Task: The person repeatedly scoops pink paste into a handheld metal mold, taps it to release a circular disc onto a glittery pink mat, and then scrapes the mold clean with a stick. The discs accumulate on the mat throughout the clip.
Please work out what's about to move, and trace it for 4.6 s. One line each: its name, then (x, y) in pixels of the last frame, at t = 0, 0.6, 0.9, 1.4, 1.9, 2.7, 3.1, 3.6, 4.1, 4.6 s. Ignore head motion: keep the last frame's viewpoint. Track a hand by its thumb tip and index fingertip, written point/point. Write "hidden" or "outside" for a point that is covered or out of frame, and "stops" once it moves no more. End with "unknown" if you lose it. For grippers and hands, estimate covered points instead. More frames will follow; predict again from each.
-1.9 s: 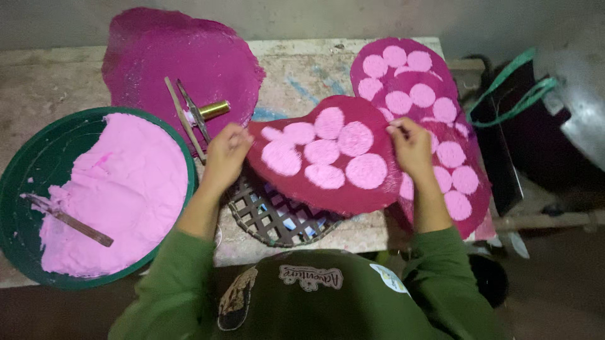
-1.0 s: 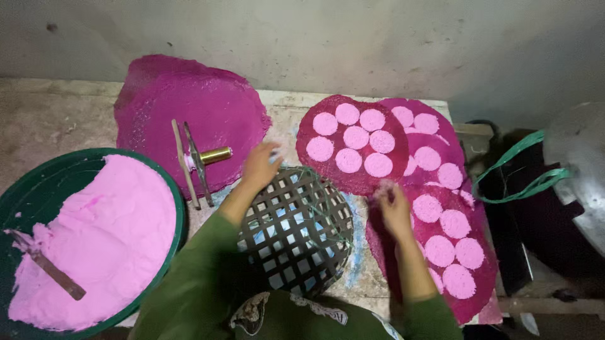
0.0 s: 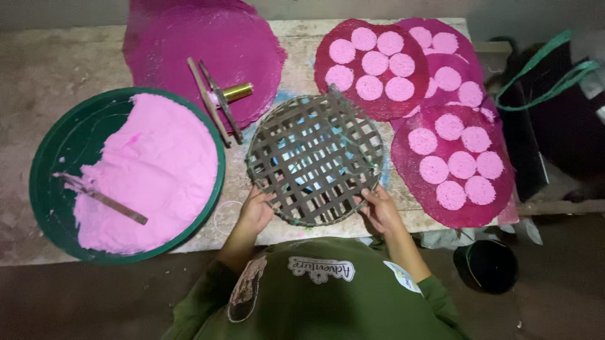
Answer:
round woven bamboo tray: (315, 159) (268, 158) (268, 158) (268, 158) (268, 158) hidden hidden hidden hidden hidden
glittery pink mat: (208, 64) (208, 64) (213, 62) (201, 38) (309, 84) (300, 143) stops
brass mold barrel with wooden handles: (223, 96) (223, 96) (223, 96) (223, 96) (223, 96) (220, 59) (259, 118) (228, 240) (104, 219) (151, 216)
white plunger with wooden handles: (208, 101) (208, 101) (208, 101) (208, 101) (208, 101) (240, 81) (283, 98) (248, 249) (236, 203) (156, 154)
left hand: (273, 195)/(270, 168) (259, 214)/(266, 198) (227, 214)/(239, 195) (234, 206)/(243, 187) (216, 171)/(221, 153) (220, 58)/(211, 39) (229, 149)/(211, 127) (221, 266)/(234, 233) (140, 229)/(148, 215) (168, 218)/(180, 210)
right hand: (362, 188)/(360, 176) (326, 128)/(326, 116) (272, 66)/(284, 62) outside/(225, 1) (392, 110)/(397, 110) (393, 162)/(408, 150) (289, 142)/(258, 140) (264, 240)/(249, 218) (247, 194)/(244, 170) (266, 204)/(258, 199)

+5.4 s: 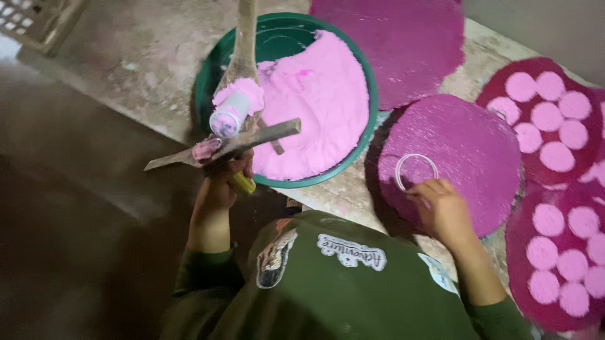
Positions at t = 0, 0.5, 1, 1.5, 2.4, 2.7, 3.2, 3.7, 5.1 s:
brass mold barrel with wooden handles: (222, 154) (196, 150) (207, 136) (223, 104) (254, 86) (247, 79) (250, 87) (259, 98) (216, 119)
white plunger with wooden handles: (236, 99) (207, 92) (239, 86) (244, 47) (254, 23) (251, 23) (261, 33) (278, 43) (194, 65)
thin white ring: (417, 173) (394, 180) stops
flat wooden stick: (272, 140) (254, 106) (284, 69) (269, 57) (287, 46) (265, 58) (282, 54) (274, 90) (276, 78)
left hand: (241, 159)/(246, 156) (213, 159)/(221, 154) (227, 150)/(228, 144) (244, 115)/(251, 109) (273, 92)/(224, 36) (268, 88)/(219, 33) (272, 96)/(222, 39) (264, 97)/(239, 39) (230, 104)/(220, 99)
right hand: (416, 200)/(412, 195) (265, 127)/(274, 112) (350, 88)/(332, 65) (328, 87)/(306, 60) (326, 76)/(319, 47) (328, 86)/(300, 57) (330, 80)/(315, 55) (325, 98)/(300, 81) (291, 96)/(291, 94)

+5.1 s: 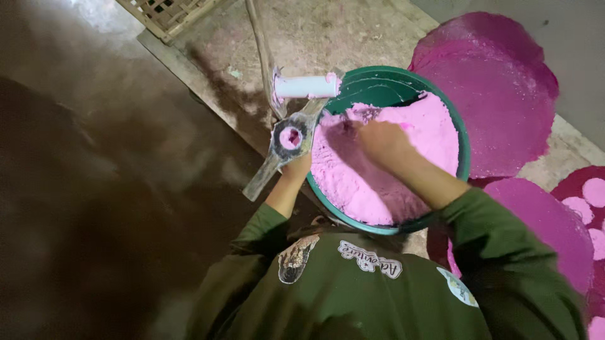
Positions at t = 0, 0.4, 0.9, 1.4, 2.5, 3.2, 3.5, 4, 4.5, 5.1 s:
brass mold barrel with wooden handles: (291, 139) (292, 136) (340, 146) (326, 139) (337, 137) (347, 142) (315, 118) (339, 113) (283, 63) (418, 226)
white plunger with wooden handles: (291, 87) (287, 84) (377, 106) (358, 104) (379, 100) (396, 109) (337, 75) (358, 51) (314, 10) (536, 288)
flat wooden stick: (364, 119) (349, 168) (415, 154) (418, 153) (382, 137) (453, 159) (371, 112) (379, 109) (355, 142) (345, 141)
left hand: (309, 129)/(302, 122) (313, 125)/(301, 109) (355, 146)/(363, 113) (346, 149)/(341, 113) (355, 147)/(351, 109) (362, 146)/(364, 106) (333, 121)/(328, 101) (346, 115)/(332, 68) (306, 81)/(302, 76) (420, 251)/(436, 220)
right hand: (366, 137)/(365, 134) (361, 177)/(345, 160) (426, 157)/(420, 151) (442, 166)/(438, 160) (402, 153)/(400, 146) (383, 151)/(380, 141) (411, 145)/(406, 128) (388, 141)/(386, 118) (364, 159)/(352, 135) (510, 290)/(574, 288)

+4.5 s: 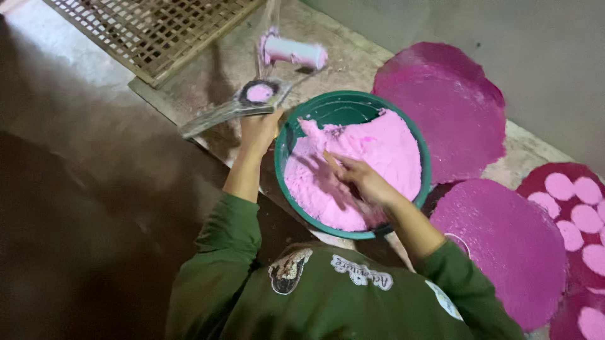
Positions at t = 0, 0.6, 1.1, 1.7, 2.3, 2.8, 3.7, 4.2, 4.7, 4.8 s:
glittery pink mat: (501, 246) (501, 246) (501, 246) (474, 241) (571, 272) stops
brass mold barrel with wooden handles: (259, 95) (392, 230) (448, 253) outside (452, 306) (461, 278) (454, 261) (461, 270) (454, 259) (452, 256)
white plunger with wooden handles: (282, 49) (484, 264) (526, 292) outside (503, 310) (499, 271) (484, 262) (491, 264) (486, 261) (489, 274)
left hand: (281, 109)/(277, 105) (397, 253)/(407, 222) (454, 282)/(469, 267) (401, 226)/(402, 210) (445, 220)/(482, 210) (430, 201)/(439, 201) (429, 183)/(433, 193) (430, 192)/(437, 199) (435, 183)/(449, 193) (441, 201)/(454, 196)
right hand: (340, 174)/(327, 154) (470, 273)/(507, 254) (548, 339)/(566, 275) outside outside (522, 304)/(508, 337) (500, 290)/(490, 293) (506, 291)/(507, 322) (495, 289)/(483, 275) (500, 306)/(483, 282)

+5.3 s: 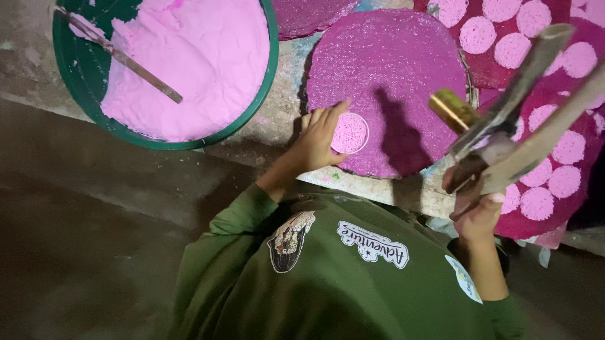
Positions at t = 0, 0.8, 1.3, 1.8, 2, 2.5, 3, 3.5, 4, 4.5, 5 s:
brass mold barrel with wooden handles: (470, 126) (473, 130) (405, 120) (351, 109) (346, 116) (354, 100) (361, 101) (342, 92) (438, 105) (485, 143) (346, 211)
white plunger with wooden handles: (506, 165) (509, 169) (445, 130) (371, 86) (368, 94) (371, 80) (378, 79) (365, 77) (476, 112) (517, 159) (377, 232)
thin white ring: (348, 133) (348, 93) (351, 114) (351, 114) (351, 114) (351, 114) (351, 114) (351, 114) (350, 114) (353, 76) (355, 73)
left hand: (349, 161)/(347, 97) (337, 119)/(341, 112) (355, 104)/(342, 57) (274, 23)/(296, 45) (284, 41)/(300, 58) (292, 19)/(304, 36) (302, 27)/(314, 41) (285, 10)/(304, 24) (335, 130)/(346, 93) (347, 108)/(352, 35) (355, 218)/(369, 210)
right hand: (499, 202)/(467, 165) (500, 206)/(465, 175) (451, 171)/(425, 169) (393, 103)/(406, 130) (388, 108)/(403, 137) (387, 98)/(399, 102) (395, 94)/(406, 107) (382, 93)/(390, 105) (486, 156)/(452, 145) (506, 195)/(476, 176) (392, 240)/(422, 196)

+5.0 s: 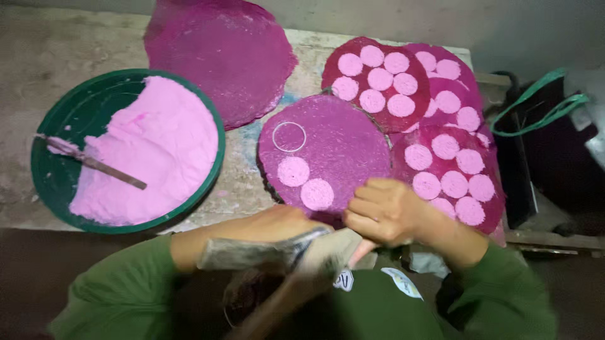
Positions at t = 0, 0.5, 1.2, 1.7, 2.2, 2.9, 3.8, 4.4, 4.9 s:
brass mold barrel with wooden handles: (304, 248) (224, 250) (101, 206) (75, 177) (96, 179) (99, 168) (140, 157) (120, 172) (117, 171)
white plunger with wooden handles: (331, 257) (258, 273) (112, 167) (66, 131) (80, 138) (88, 121) (154, 110) (128, 127) (130, 116)
flat wooden stick: (93, 163) (93, 163) (93, 163) (143, 141) (157, 142) (183, 143) (149, 130) (149, 137) (154, 135)
left hand: (313, 253)/(323, 242) (214, 257)/(216, 245) (112, 212)/(138, 191) (105, 174)/(103, 172) (114, 168)/(105, 167) (115, 159)/(72, 135) (168, 157)/(159, 149) (146, 164)/(131, 139) (146, 155)/(114, 122)
right hand: (346, 261)/(357, 216) (287, 262)/(292, 249) (138, 135)/(126, 129) (156, 150)/(161, 145) (163, 141)/(168, 139) (196, 144)/(180, 143) (177, 123)/(169, 113) (193, 147)/(174, 125) (201, 124)/(191, 115)

